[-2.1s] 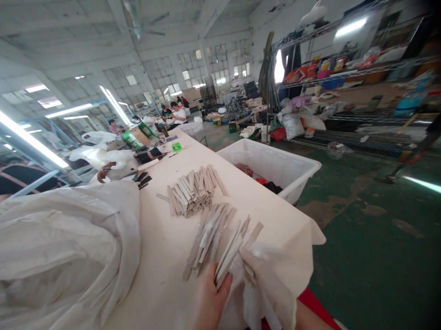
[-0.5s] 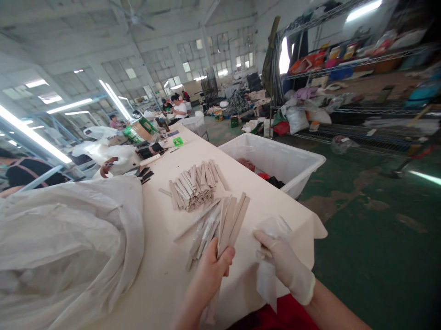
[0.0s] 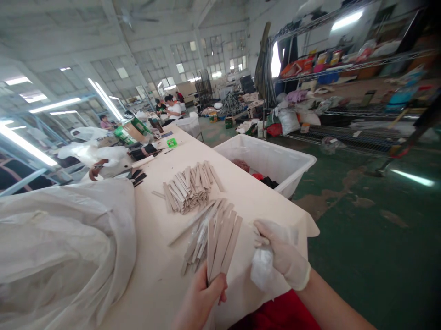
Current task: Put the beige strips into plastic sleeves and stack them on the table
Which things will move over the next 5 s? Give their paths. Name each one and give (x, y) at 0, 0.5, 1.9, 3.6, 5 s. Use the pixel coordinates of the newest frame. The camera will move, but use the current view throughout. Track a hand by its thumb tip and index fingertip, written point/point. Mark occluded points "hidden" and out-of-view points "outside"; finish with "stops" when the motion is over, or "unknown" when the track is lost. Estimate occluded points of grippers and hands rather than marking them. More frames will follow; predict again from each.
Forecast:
bunch of clear plastic sleeves: (264, 260) (266, 256) (267, 251) hidden (246, 285)
bunch of beige strips: (222, 249) (224, 257) (231, 260) (214, 251) (222, 231)
beige strip: hidden (241, 253) (248, 258) (235, 242) (231, 223)
left hand: (225, 276)/(222, 279) (232, 291)/(230, 285) (236, 296)/(234, 293) (216, 278)/(213, 274) (223, 253)/(220, 254)
right hand: (254, 223)/(259, 235) (257, 220)/(257, 225) (260, 219)/(259, 221) unknown

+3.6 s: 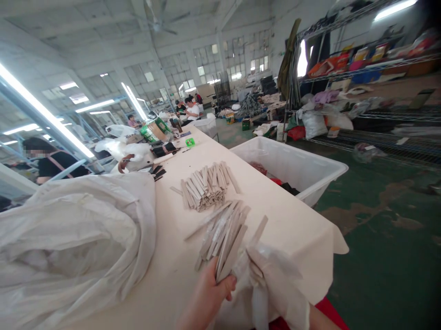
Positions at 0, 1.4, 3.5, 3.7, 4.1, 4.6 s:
bunch of clear plastic sleeves: hidden (265, 287) (270, 283) (267, 278) (264, 265) (262, 265)
bunch of beige strips: (230, 249) (240, 230) (230, 243) (231, 251) (221, 225) (235, 232)
beige strip: (252, 243) (251, 224) hidden hidden hidden hidden
beige strip: hidden hidden (258, 241) (255, 242) (233, 237) hidden
left hand: (232, 276)/(229, 271) (241, 252)/(238, 252) (241, 270)/(234, 274) (237, 273)/(232, 279) (207, 233)/(207, 233) (248, 252)/(241, 251)

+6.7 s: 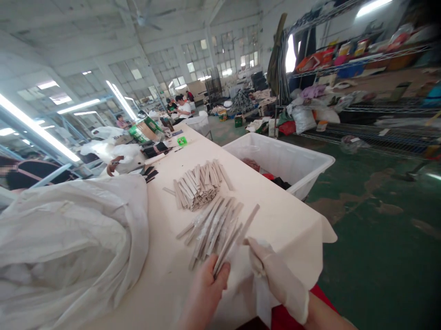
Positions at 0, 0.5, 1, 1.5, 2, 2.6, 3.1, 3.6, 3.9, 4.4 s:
bunch of clear plastic sleeves: (266, 265) (259, 258) (258, 261) (264, 268) (268, 269) (276, 256) (264, 277) (264, 276) (260, 272) (257, 262)
bunch of beige strips: (227, 247) (224, 225) (230, 229) (247, 244) (238, 238) (228, 252) (232, 246) (230, 253) (215, 228) (241, 234)
beige strip: (243, 234) (229, 224) hidden hidden hidden hidden hidden hidden hidden hidden
beige strip: hidden hidden hidden (254, 241) (245, 238) (246, 252) (254, 229) (248, 241) (227, 224) hidden
left hand: (228, 261)/(225, 273) (225, 239)/(225, 247) (241, 250)/(238, 254) (255, 263)/(249, 263) (237, 256)/(241, 265) (232, 268)/(232, 276) (230, 261)/(228, 276) (231, 266)/(226, 281) (216, 241)/(213, 254) (246, 252)/(245, 260)

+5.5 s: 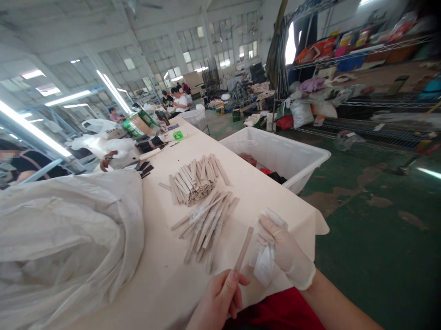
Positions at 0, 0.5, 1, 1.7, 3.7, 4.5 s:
bunch of clear plastic sleeves: (265, 255) (263, 257) (259, 259) (253, 262) hidden (246, 244)
bunch of beige strips: (243, 251) (248, 255) (247, 232) (215, 220) hidden hidden
bunch of beige strips: hidden hidden hidden hidden (180, 192) (183, 221)
left hand: (236, 270)/(246, 287) (240, 267)/(251, 287) (220, 262)/(222, 253) (214, 230)/(214, 228) (178, 186)/(176, 187) (190, 239)/(187, 245)
right hand: (260, 215)/(261, 220) (256, 227)/(253, 230) unknown

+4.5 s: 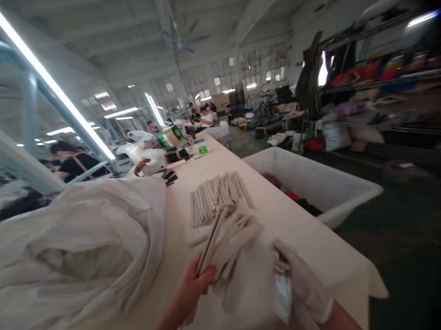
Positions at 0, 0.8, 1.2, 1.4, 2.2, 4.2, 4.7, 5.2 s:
bunch of clear plastic sleeves: (283, 291) (277, 325) (273, 323) (289, 326) (290, 304) (295, 329) outside (301, 298)
bunch of beige strips: (210, 243) (226, 263) (234, 264) (224, 268) hidden (244, 263) (251, 268) (240, 243)
beige strip: hidden (264, 278) (272, 279) (253, 286) hidden hidden hidden hidden
beige strip: hidden hidden hidden hidden hidden (285, 268) (288, 274) (269, 256)
left hand: (216, 266)/(212, 272) (225, 297)/(225, 299) (236, 298)/(235, 299) (234, 296)/(231, 296) unknown
right hand: (276, 243)/(278, 259) (251, 282)/(251, 286) (264, 274)/(256, 273) (266, 273)/(252, 278) (282, 272)/(279, 258) (271, 284)/(263, 281) (285, 275)/(273, 279) (288, 259)/(286, 260)

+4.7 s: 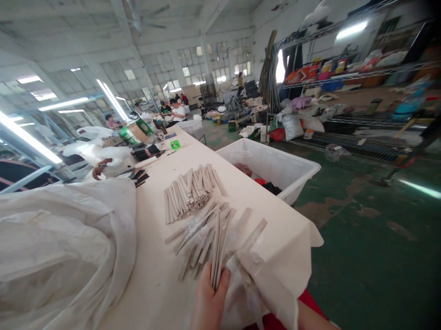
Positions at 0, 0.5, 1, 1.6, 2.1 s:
bunch of clear plastic sleeves: (252, 289) (258, 260) (260, 269) (265, 266) (259, 274)
bunch of beige strips: (219, 247) (210, 228) (224, 239) (225, 258) (227, 250)
beige strip: (248, 244) (234, 234) hidden hidden hidden
left hand: (228, 268)/(225, 274) (217, 245)/(216, 249) (232, 265)/(229, 266) (228, 288)/(233, 294) (234, 281)/(236, 293)
right hand: (243, 245)/(236, 251) (249, 232)/(247, 233) (256, 236)/(243, 239) (257, 223)/(262, 239) (243, 247)/(245, 255)

